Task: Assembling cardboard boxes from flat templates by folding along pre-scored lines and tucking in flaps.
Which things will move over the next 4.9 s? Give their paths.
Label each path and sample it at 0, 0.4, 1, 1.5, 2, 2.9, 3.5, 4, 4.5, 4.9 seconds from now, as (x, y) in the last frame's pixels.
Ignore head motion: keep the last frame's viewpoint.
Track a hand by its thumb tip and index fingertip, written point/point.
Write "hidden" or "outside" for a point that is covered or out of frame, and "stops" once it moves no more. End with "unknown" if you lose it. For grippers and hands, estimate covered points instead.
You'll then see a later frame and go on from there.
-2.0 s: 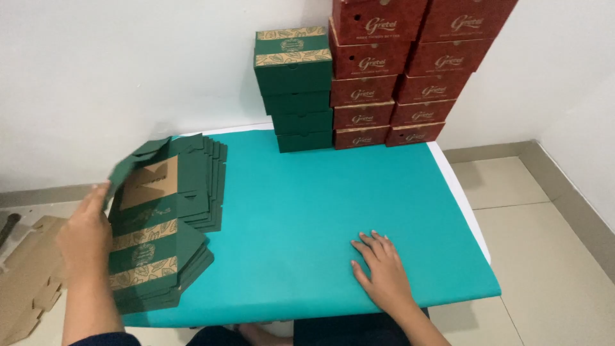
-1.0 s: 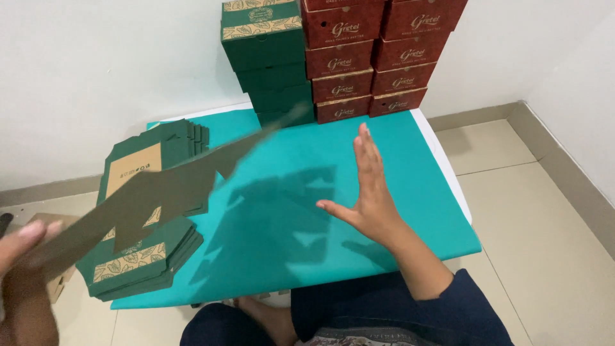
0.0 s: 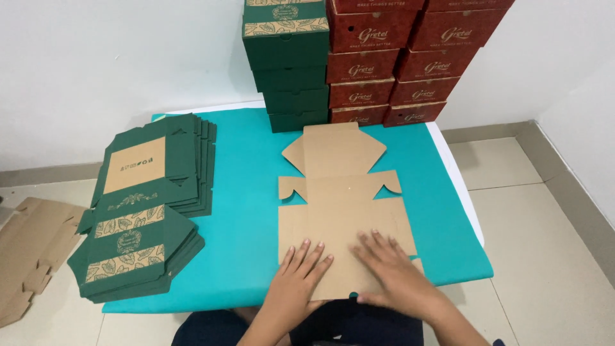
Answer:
green and brown cardboard box template: (341, 210) (341, 202) (339, 202) (341, 199) (341, 208) (334, 192) stops
left hand: (331, 298)/(331, 256) (330, 269)/(323, 228) (356, 301)/(332, 253) (330, 291)/(305, 252) (342, 301)/(319, 248) (350, 260)/(326, 223) (356, 282)/(329, 225) (353, 285)/(330, 226) (353, 274)/(331, 228) (349, 276)/(331, 227)
right hand: (358, 301)/(351, 243) (360, 252)/(360, 237) (338, 270)/(341, 239) (361, 275)/(376, 251) (362, 285)/(360, 255) (351, 175)/(344, 169) (373, 243)/(379, 223) (376, 243)/(379, 223) (356, 244)/(356, 228) (340, 245)/(340, 226)

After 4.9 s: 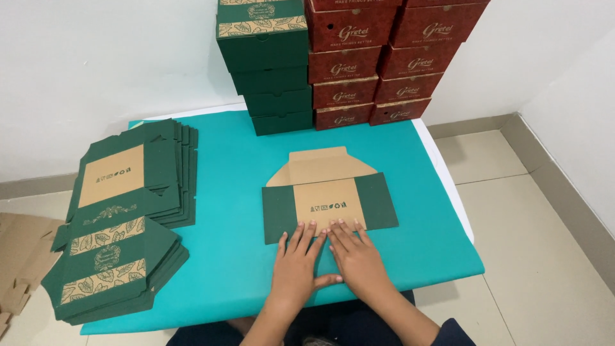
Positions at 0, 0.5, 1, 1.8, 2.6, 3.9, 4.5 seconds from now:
green and brown cardboard box template: (327, 194) (325, 196) (328, 196) (347, 220) (337, 190) (338, 204) (334, 201)
left hand: (342, 281)/(322, 231) (297, 267)/(284, 241) (297, 256)/(287, 237) (310, 277)/(279, 228) (290, 228)/(262, 198) (360, 299)/(332, 241) (357, 294)/(318, 244)
right hand: (332, 250)/(331, 230) (371, 245)/(376, 228) (351, 196)/(356, 173) (384, 206)/(386, 199) (340, 226)/(333, 205) (382, 258)/(383, 238) (383, 252)/(385, 234)

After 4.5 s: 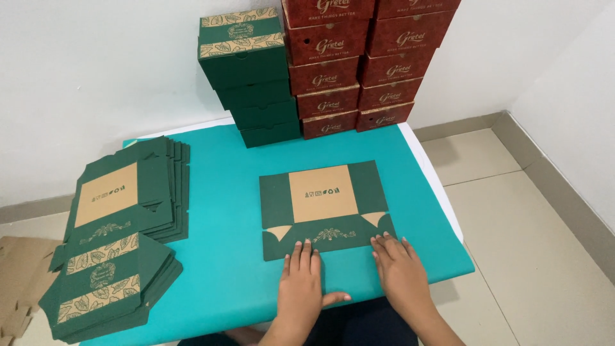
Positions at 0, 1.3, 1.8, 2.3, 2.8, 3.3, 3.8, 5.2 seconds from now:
green and brown cardboard box template: (325, 209) (327, 209) (326, 208) (341, 190) (353, 213) (348, 221) (336, 222) (328, 220)
left hand: (352, 299)/(312, 251) (330, 296)/(297, 258) (331, 300)/(294, 259) (314, 292)/(276, 246) (262, 272)/(252, 244) (285, 281)/(296, 259) (258, 262)/(240, 248) (286, 293)/(277, 260)
right hand: (374, 256)/(375, 239) (351, 259)/(353, 246) (390, 186)/(397, 170) (397, 170)/(396, 152) (333, 263)/(329, 246) (318, 289)/(312, 270) (296, 286)/(300, 273) (316, 307)/(302, 263)

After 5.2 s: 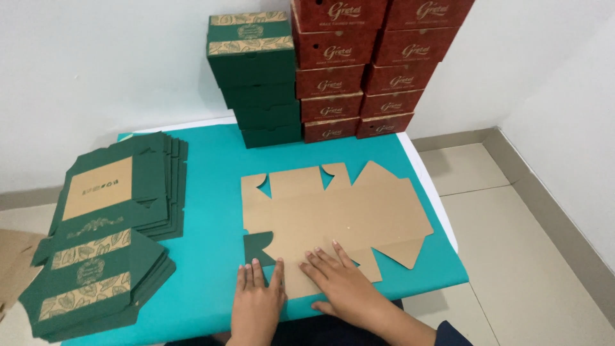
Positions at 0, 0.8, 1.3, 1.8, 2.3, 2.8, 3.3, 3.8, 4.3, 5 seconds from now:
left hand: (283, 293)/(275, 259) (282, 276)/(269, 259) (284, 290)/(279, 257) (286, 282)/(280, 256) (290, 287)/(282, 255) (285, 285)/(282, 256) (289, 289)/(282, 256) (289, 289)/(277, 258) (328, 274)/(326, 252) (339, 285)/(342, 253)
right hand: (314, 307)/(303, 263) (316, 285)/(313, 274) (321, 239)/(323, 229) (293, 271)/(290, 253) (338, 267)/(334, 250) (298, 275)/(292, 254) (334, 268)/(333, 251) (336, 262)/(338, 247) (338, 265)/(343, 251) (369, 246)/(380, 214)

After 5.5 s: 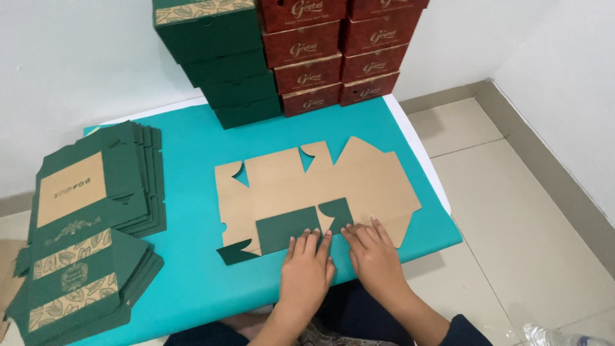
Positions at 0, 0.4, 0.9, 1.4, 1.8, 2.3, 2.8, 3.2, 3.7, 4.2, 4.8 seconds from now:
left hand: (329, 260)/(326, 231) (331, 262)/(327, 232) (328, 262)/(323, 235) (332, 262)/(325, 236) (335, 260)/(324, 234) (377, 272)/(357, 231) (390, 272)/(357, 225) (391, 276)/(362, 226) (389, 283)/(360, 227) (385, 280)/(361, 225) (372, 291)/(364, 242)
right hand: (347, 251)/(344, 229) (341, 249)/(337, 232) (345, 253)/(340, 233) (348, 249)/(347, 230) (346, 253)/(345, 233) (390, 247)/(386, 223) (375, 229)/(372, 216) (403, 231)/(405, 214) (415, 230)/(412, 219) (396, 237)/(389, 216) (415, 233)/(412, 224)

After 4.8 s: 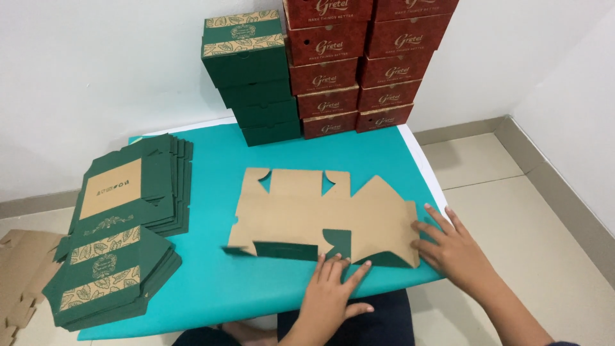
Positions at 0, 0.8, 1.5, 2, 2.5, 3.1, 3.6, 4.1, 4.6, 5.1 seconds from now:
green and brown cardboard box template: (323, 217) (347, 213) (343, 214) (345, 215) (347, 226) (342, 214) (340, 219) (347, 219) stops
left hand: (374, 310)/(368, 261) (307, 308)/(316, 293) (316, 302)/(316, 293) (318, 299)/(317, 295) (309, 313)/(308, 307) (249, 244)/(245, 239) (262, 258)/(258, 253) (281, 279)/(271, 256) (298, 276)/(279, 253) (290, 280)/(276, 256)
right hand: (419, 256)/(417, 247) (329, 303)/(326, 295) (331, 305)/(324, 290) (385, 295)/(379, 279) (395, 292)/(385, 270) (301, 258)/(302, 251) (286, 245)/(284, 229) (294, 269)/(288, 252) (301, 278)/(301, 258) (287, 279)/(281, 253)

